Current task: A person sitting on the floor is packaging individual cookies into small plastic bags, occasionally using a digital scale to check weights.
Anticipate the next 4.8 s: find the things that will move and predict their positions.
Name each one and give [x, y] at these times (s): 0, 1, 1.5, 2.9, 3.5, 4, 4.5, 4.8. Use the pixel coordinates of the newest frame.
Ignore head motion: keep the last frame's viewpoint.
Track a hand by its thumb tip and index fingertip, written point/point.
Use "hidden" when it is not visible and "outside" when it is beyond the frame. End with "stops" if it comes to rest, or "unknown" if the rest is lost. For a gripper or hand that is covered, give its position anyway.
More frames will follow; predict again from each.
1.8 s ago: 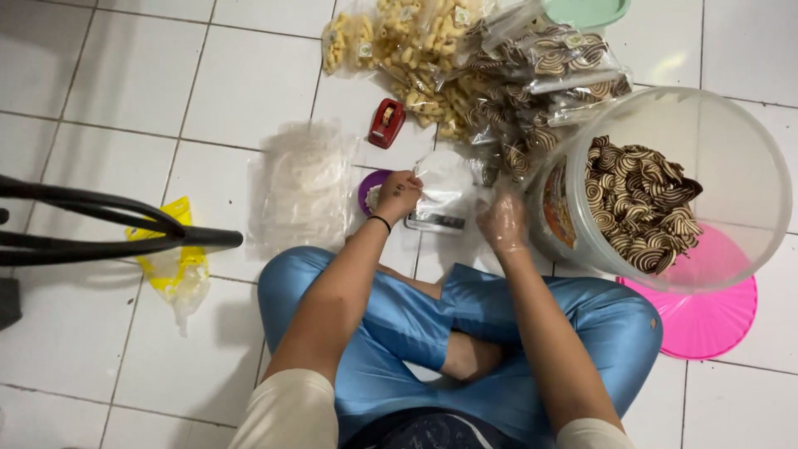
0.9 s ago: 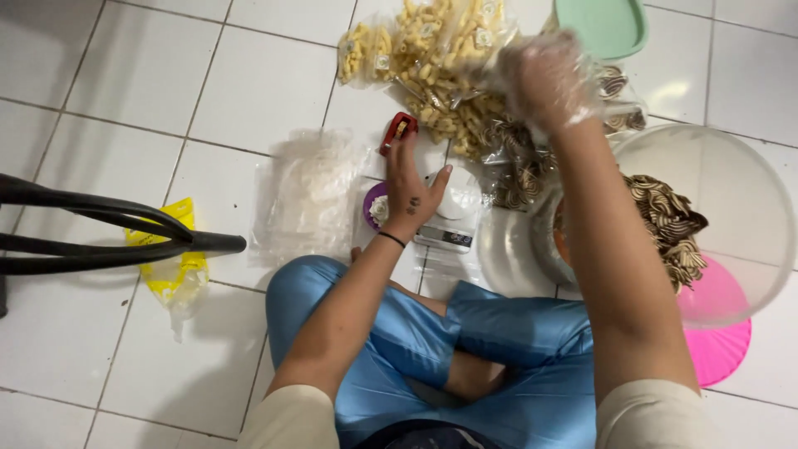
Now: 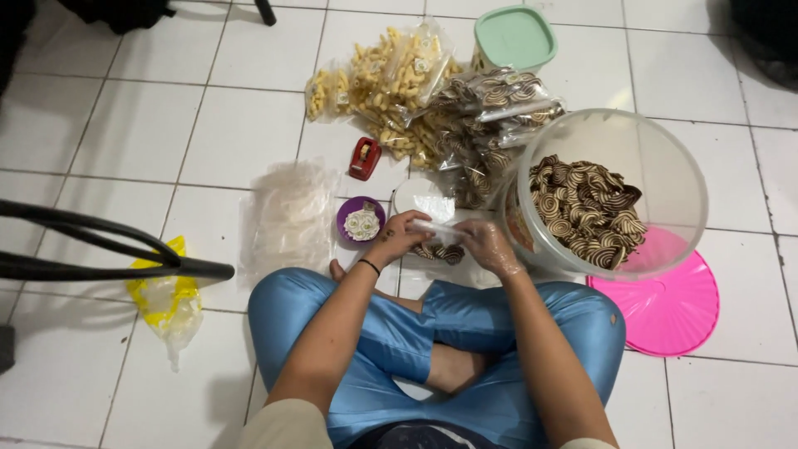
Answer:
left hand: [432, 239]/[435, 220] [427, 227]/[435, 225] [423, 223]/[430, 222] [420, 227]/[423, 214] [418, 225]/[429, 218] [419, 225]/[424, 218] [423, 231]/[424, 217] [419, 223]/[426, 216]
right hand: [462, 239]/[454, 230] [459, 231]/[456, 225] [451, 239]/[454, 214] [455, 235]/[460, 210] [468, 226]/[465, 217] stops

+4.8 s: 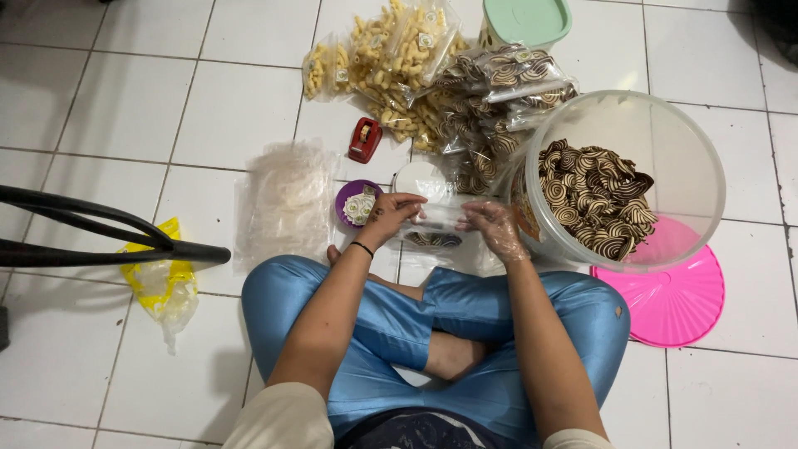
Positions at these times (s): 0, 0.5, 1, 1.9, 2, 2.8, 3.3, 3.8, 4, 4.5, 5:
left hand: [419, 208]/[427, 200] [419, 211]/[423, 202] [427, 226]/[430, 217] [419, 213]/[428, 206] [417, 214]/[427, 206] [425, 217]/[427, 212] [412, 210]/[422, 203] [423, 212]/[426, 199] [428, 219]/[429, 202] [424, 213]/[429, 212] [424, 225]/[425, 225]
right hand: [464, 213]/[464, 206] [461, 217]/[459, 211] [452, 224]/[451, 220] [461, 221]/[456, 210] [464, 220]/[456, 211] [456, 216]/[456, 218] [466, 217]/[457, 210] [459, 220]/[454, 203] [458, 220]/[455, 213] stops

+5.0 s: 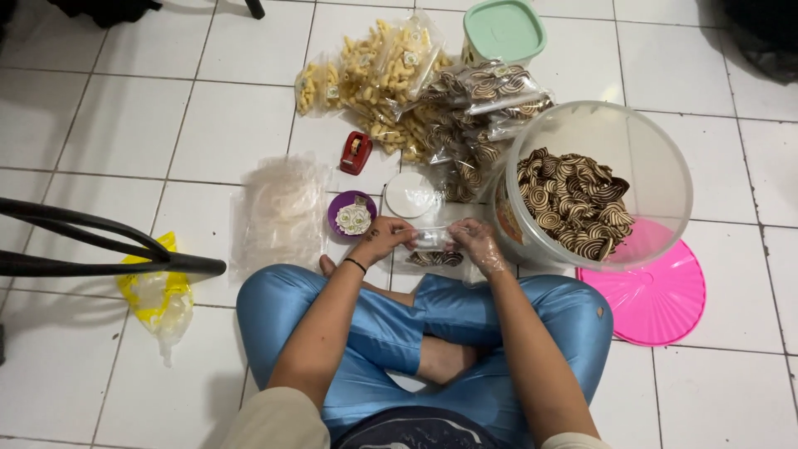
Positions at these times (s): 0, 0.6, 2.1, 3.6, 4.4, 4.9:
small clear bag of swirl cookies: [433, 248] [423, 246] [421, 242] [429, 247] [425, 245] [422, 232]
left hand: [416, 235]/[417, 236] [403, 228]/[413, 221] [400, 225]/[408, 217] [411, 231]/[416, 224] [411, 233]/[413, 225] [372, 183]/[361, 177]

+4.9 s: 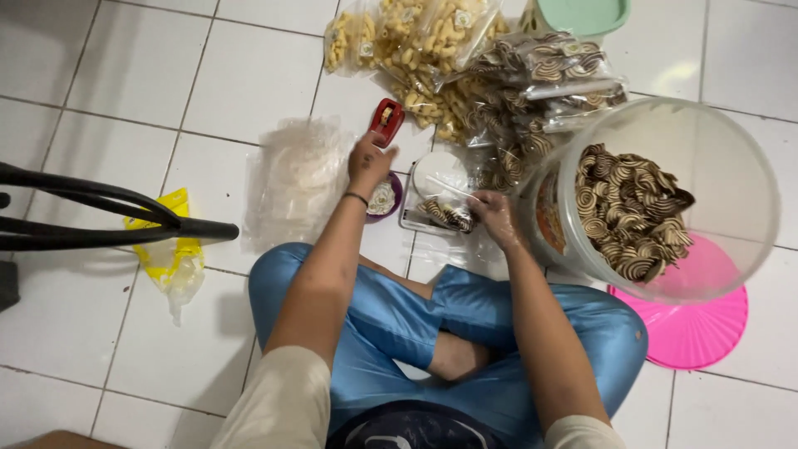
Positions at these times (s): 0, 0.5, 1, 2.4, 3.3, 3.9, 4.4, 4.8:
small clear bag of swirl cookies: [445, 210] [444, 205] [442, 207] [459, 218] [458, 217] [463, 221] [455, 220] [455, 229]
left hand: [397, 151]/[386, 143] [385, 127]/[382, 131] [373, 137]/[375, 140] [450, 206]/[445, 171] [451, 203]/[427, 173] [451, 206]/[456, 205] [454, 212]/[447, 218] [454, 213]/[448, 224]
right hand: [467, 201]/[468, 200] [460, 202]/[459, 200] [459, 203]/[458, 202] [468, 207]/[469, 203] [468, 207]/[468, 204] [466, 212]/[466, 208] [462, 221]/[459, 213] [459, 221]/[457, 217]

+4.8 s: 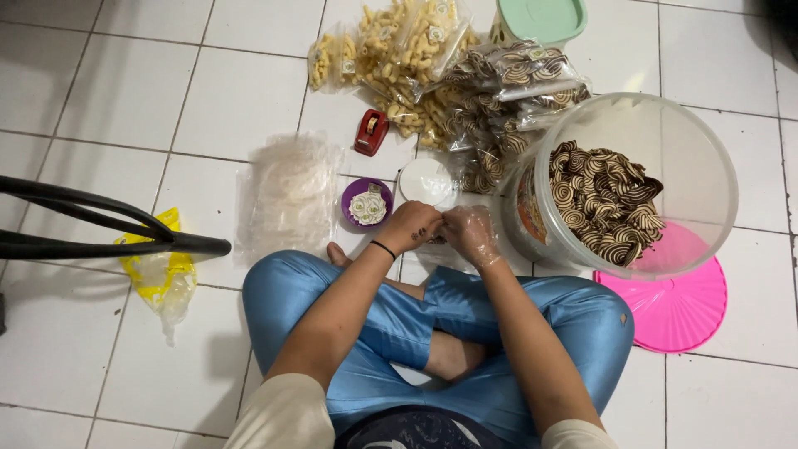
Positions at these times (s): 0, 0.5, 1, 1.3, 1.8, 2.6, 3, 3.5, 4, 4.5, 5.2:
small clear bag of swirl cookies: [439, 233] [430, 222] [419, 38] [447, 53] [451, 49] stops
empty clear plastic bag: hidden hidden hidden hidden hidden hidden hidden [305, 183] [301, 170] [305, 176] [456, 194]
left hand: [438, 219]/[433, 230] [415, 205]/[409, 213] [403, 47]/[405, 61] [444, 81]/[440, 84] [442, 86]/[454, 60] [412, 213]/[411, 203] [381, 188]/[380, 182] [310, 158]/[315, 157] [291, 144]/[296, 142] [291, 144]/[296, 143] [328, 153]/[331, 153]
right hand: [443, 227]/[441, 222] [456, 215]/[453, 214] [437, 227]/[440, 228] [433, 224]/[437, 227] [433, 223]/[439, 226] [437, 225]/[437, 226] [449, 212]/[450, 210] [428, 213]/[430, 209] [306, 229]/[299, 191] [313, 200]/[317, 206] [433, 220]/[461, 187]

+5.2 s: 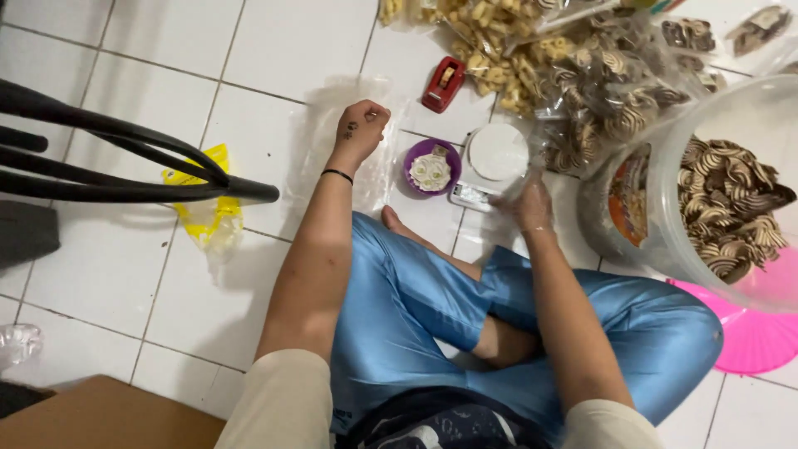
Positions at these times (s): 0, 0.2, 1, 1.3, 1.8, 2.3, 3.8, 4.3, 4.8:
empty clear plastic bag: [521, 177] [527, 173] [510, 196] [502, 204] [502, 180] [514, 200] [514, 193] [518, 196] [522, 201]
left hand: [386, 117]/[388, 117] [401, 129]/[399, 130] [495, 192]/[489, 190] [487, 171]/[490, 173] [470, 182]/[471, 165] [480, 174]/[481, 173] [475, 168]/[483, 173] [472, 167]/[480, 180] [528, 191]/[507, 187]
right hand: [491, 203]/[528, 169] [514, 199]/[533, 168] [534, 203]/[545, 181] [514, 223]/[519, 191] [532, 208]/[535, 207] [560, 185]/[562, 183] [556, 188]/[545, 197] [566, 194]/[565, 192] [536, 190]/[540, 191]

